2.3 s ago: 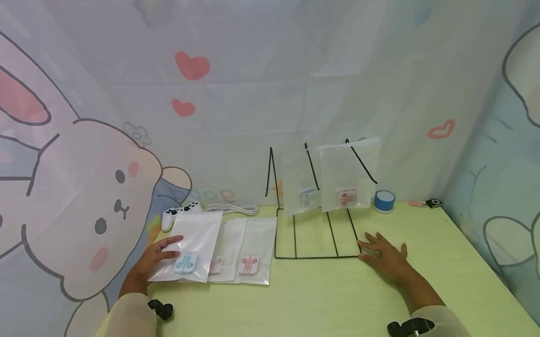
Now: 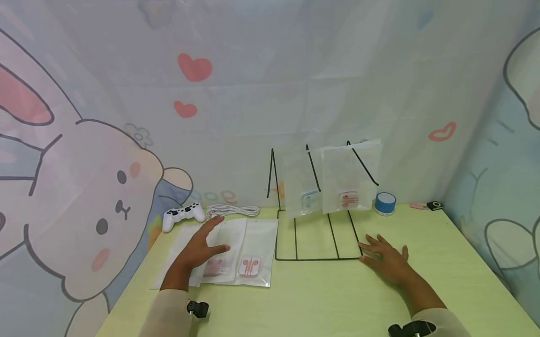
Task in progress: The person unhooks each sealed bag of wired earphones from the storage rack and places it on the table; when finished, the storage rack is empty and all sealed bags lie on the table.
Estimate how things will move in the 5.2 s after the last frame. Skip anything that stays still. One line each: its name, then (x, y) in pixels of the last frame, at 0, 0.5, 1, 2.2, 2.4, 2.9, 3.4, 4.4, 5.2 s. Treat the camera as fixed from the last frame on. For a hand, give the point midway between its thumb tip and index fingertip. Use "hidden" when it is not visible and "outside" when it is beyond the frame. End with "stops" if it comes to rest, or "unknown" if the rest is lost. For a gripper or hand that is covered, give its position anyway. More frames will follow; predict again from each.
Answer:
sealed bag of light blue earphones: (305, 183) (305, 183) (305, 183) (305, 183) (305, 183) (307, 183) (310, 182) (301, 191) (302, 198)
left hand: (228, 228) (255, 225) (279, 218) (298, 206) (300, 205) (306, 203) (309, 202) (296, 206) (293, 211)

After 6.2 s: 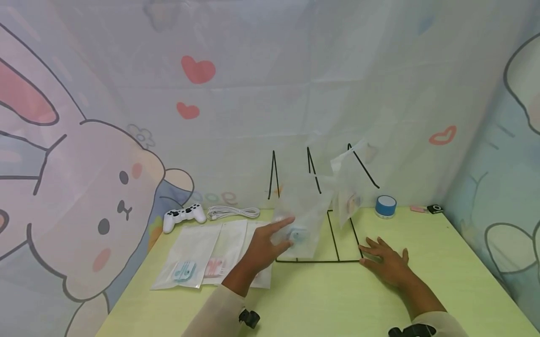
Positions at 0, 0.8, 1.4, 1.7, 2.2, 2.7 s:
sealed bag of light blue earphones: (303, 215) (302, 223) (300, 229) (296, 233) (281, 244) hidden
left hand: (290, 227) (288, 234) (284, 240) (281, 243) (268, 253) unknown

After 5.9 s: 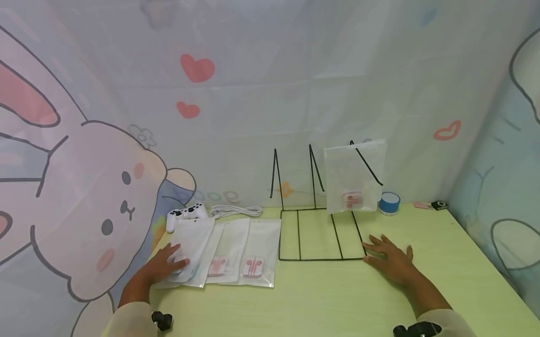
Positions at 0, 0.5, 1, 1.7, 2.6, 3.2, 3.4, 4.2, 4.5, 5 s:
sealed bag of light blue earphones: (183, 249) (179, 251) (174, 252) (172, 252) (168, 255) stops
left hand: (187, 247) (179, 251) (175, 255) (178, 248) (219, 235) (246, 231) (256, 230) (285, 236) (301, 240) (313, 245)

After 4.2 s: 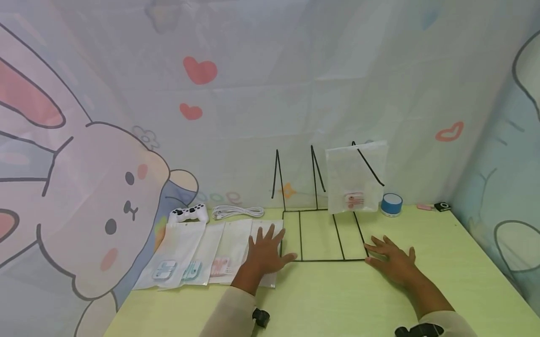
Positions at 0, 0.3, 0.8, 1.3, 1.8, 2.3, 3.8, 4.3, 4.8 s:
sealed bag of pink earphones: (356, 177) (356, 177) (356, 177) (356, 177) (356, 177) (356, 177) (356, 185) (361, 190) (367, 196)
left hand: (287, 236) (302, 240) (315, 246) stops

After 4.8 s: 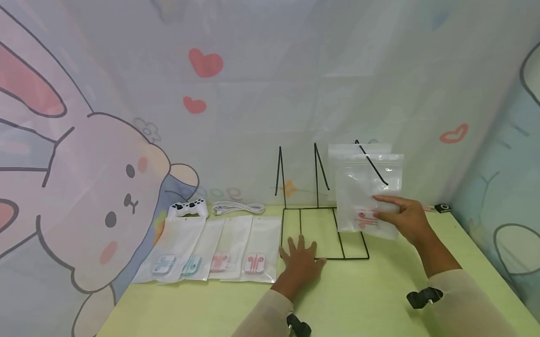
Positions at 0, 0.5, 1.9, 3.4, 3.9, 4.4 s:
sealed bag of pink earphones: (369, 196) (377, 202) (396, 219) (410, 247) (406, 249) (405, 253)
right hand: (366, 204) (374, 211) (398, 229) (408, 246) (402, 244) (404, 244)

